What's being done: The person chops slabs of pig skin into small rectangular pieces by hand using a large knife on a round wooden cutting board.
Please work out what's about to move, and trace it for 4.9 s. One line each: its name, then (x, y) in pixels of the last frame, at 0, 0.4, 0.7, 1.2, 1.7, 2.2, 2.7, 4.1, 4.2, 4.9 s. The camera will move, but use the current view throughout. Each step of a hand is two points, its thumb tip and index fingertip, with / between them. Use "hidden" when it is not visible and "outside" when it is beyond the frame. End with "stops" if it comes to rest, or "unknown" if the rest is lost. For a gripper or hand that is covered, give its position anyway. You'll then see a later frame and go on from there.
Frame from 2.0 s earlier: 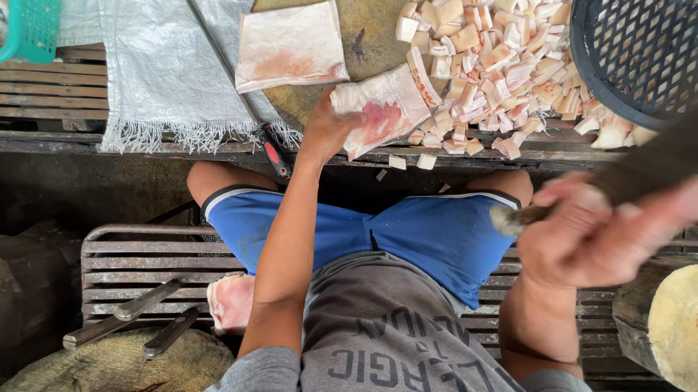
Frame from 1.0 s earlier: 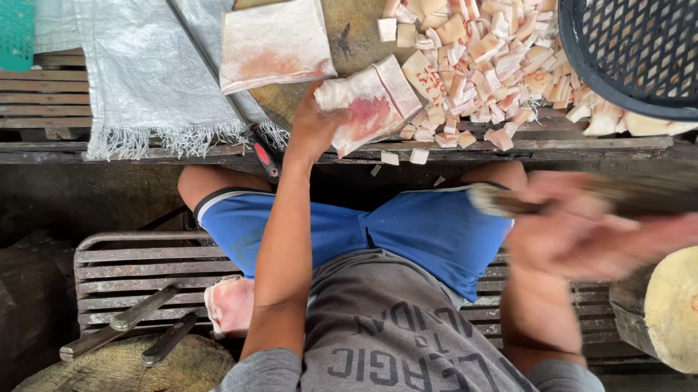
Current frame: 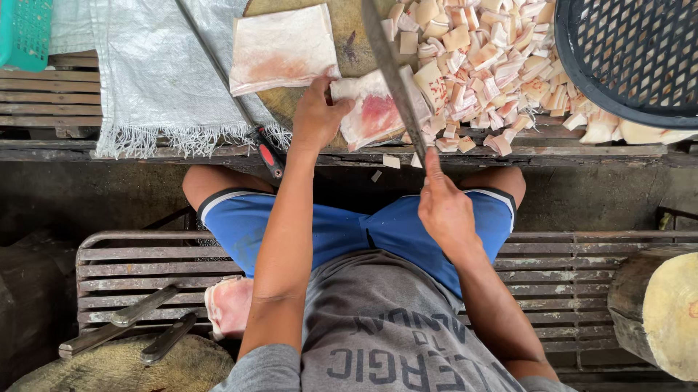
large machete-style knife: (401, 96) (535, 99) (393, 88) (422, 102) (386, 116) (391, 118) (396, 121) (490, 131) (491, 129) (477, 128)
left hand: (352, 102)/(336, 83) (348, 100)/(335, 77) (349, 98)/(337, 72) (356, 101)/(346, 84) (351, 105)/(331, 88) (342, 108)/(327, 90) (358, 99)/(348, 79) (445, 104)/(405, 46) (446, 106)/(410, 40) (424, 68)/(381, 29)
right hand: (429, 187)/(434, 149) (506, 176)/(546, 149) (421, 179)/(430, 136) (434, 168)/(447, 134) (415, 193)/(418, 158) (427, 178)/(430, 138) (410, 169)/(414, 127) (476, 182)/(500, 146) (477, 183)/(500, 148) (466, 178)/(487, 145)

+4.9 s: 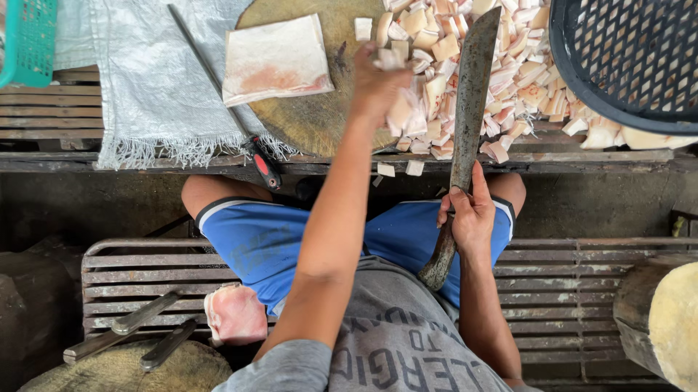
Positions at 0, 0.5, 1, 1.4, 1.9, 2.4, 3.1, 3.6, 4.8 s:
large machete-style knife: (466, 142) (462, 139) (482, 145) (478, 144) (441, 130) (435, 60) (411, 113) (551, 111) (573, 131)
pale pig skin strip: hidden hidden hidden hidden (295, 33) (317, 40) (376, 120) (376, 120) (373, 126)
ragged fatty pig skin strip: hidden (263, 79) (265, 58) stops
left hand: (411, 82)/(369, 43) (356, 54)/outside (447, 106)/(425, 84) (444, 108)/(428, 87) (298, 52)/(277, 25) (331, 53)/(313, 48) (359, 147)/(358, 108) (359, 140)/(361, 107) (369, 144)/(359, 115)
right hand: (455, 191)/(476, 157) (451, 192)/(471, 157) (464, 191)/(489, 159) (460, 192)/(485, 161) (433, 194)/(451, 154) (466, 127)/(468, 95) (430, 189)/(438, 152) (480, 190)/(508, 170) (496, 214)/(545, 193)

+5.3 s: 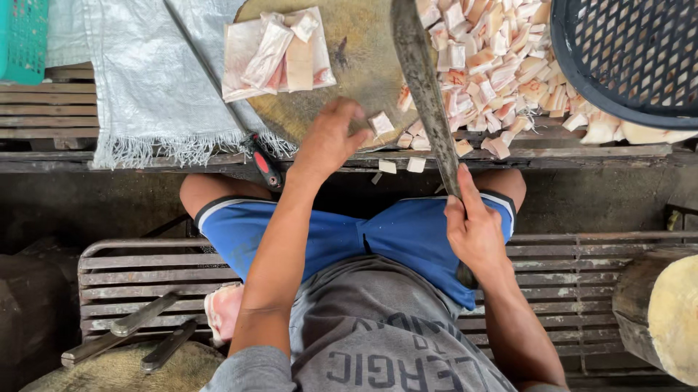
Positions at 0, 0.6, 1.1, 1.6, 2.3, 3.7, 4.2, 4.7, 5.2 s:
large machete-style knife: (436, 125) (461, 110) (445, 118) (446, 115) (412, 114) (439, 106) (400, 118) (419, 118) (493, 104)
whitish pig skin strip: (267, 56) (278, 48) (286, 42) (401, 117) (390, 115) (383, 121) (378, 115) hidden hidden
tan pig skin strip with red underside: (300, 64) (300, 64) (300, 64) (300, 64) (300, 64) (300, 64) (300, 64) (300, 64) (290, 41)
left hand: (366, 134)/(356, 118) (302, 45)/(284, 9) (290, 58)/(271, 26) (397, 133)/(392, 100) (370, 140)/(369, 119) (380, 139)/(377, 123) (376, 141)/(372, 125) (325, 93)/(314, 68) (285, 58)/(287, 53)
right hand: (453, 203)/(462, 168) (473, 171)/(482, 142) (456, 179)/(466, 148) (457, 192)/(472, 157) (443, 192)/(447, 154) (465, 188)/(474, 152) (432, 205)/(432, 167) (460, 185)/(458, 155) (492, 163)/(508, 123)

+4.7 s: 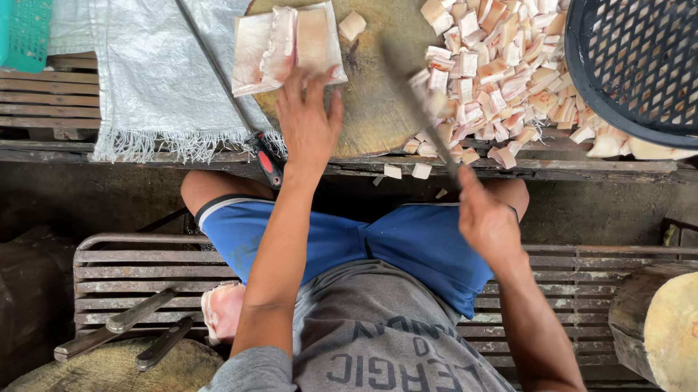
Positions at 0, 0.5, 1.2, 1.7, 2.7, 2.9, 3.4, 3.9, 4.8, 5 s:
large machete-style knife: (429, 125) (503, 114) (430, 137) (444, 131) (456, 132) (449, 129) (428, 112) (433, 140) (421, 143) (434, 171)
tan pig skin strip with red underside: (312, 41) (310, 47) (397, 124) (405, 122) (426, 107) (421, 108) (418, 106) (415, 105) (409, 106) (413, 110)
left hand: (335, 96)/(326, 71) (297, 59)/(299, 54) (374, 132)/(364, 117) (390, 129)/(411, 100) (406, 118)/(400, 82) (399, 118)/(380, 111) (400, 99)/(372, 63) stops
right hand: (466, 193)/(466, 164) (499, 172)/(517, 134) (448, 202)/(457, 167) (455, 197)/(465, 160) (458, 189)/(471, 152) (450, 180)/(461, 143) (438, 145)/(438, 109) (450, 185)/(449, 149) (437, 181)/(435, 146) (452, 212)/(451, 175)

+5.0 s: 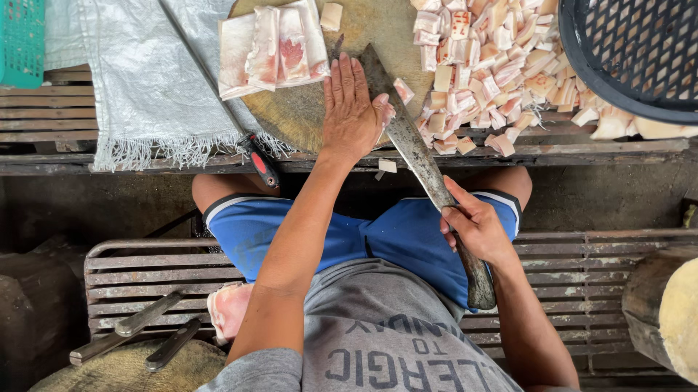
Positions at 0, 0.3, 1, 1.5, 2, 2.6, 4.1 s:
large machete-style knife: (423, 169) (409, 150) (412, 162) (397, 151) (390, 155) (419, 138) (385, 156)
tan pig skin strip with red underside: (386, 111) (380, 101) (379, 109) (376, 109) (356, 113) (376, 104) (364, 118)
left hand: (384, 96)/(353, 61) (381, 92)/(352, 59) (369, 125)/(369, 89) (360, 127)/(360, 116) (343, 138)/(347, 128) (383, 109)/(376, 109) (336, 144)/(333, 139)
right hand: (443, 210)/(441, 172) (427, 188)/(425, 150) (430, 206)/(429, 168) (421, 204)/(418, 163) (416, 224)/(418, 185) (432, 201)/(440, 164) (429, 213)/(420, 179)

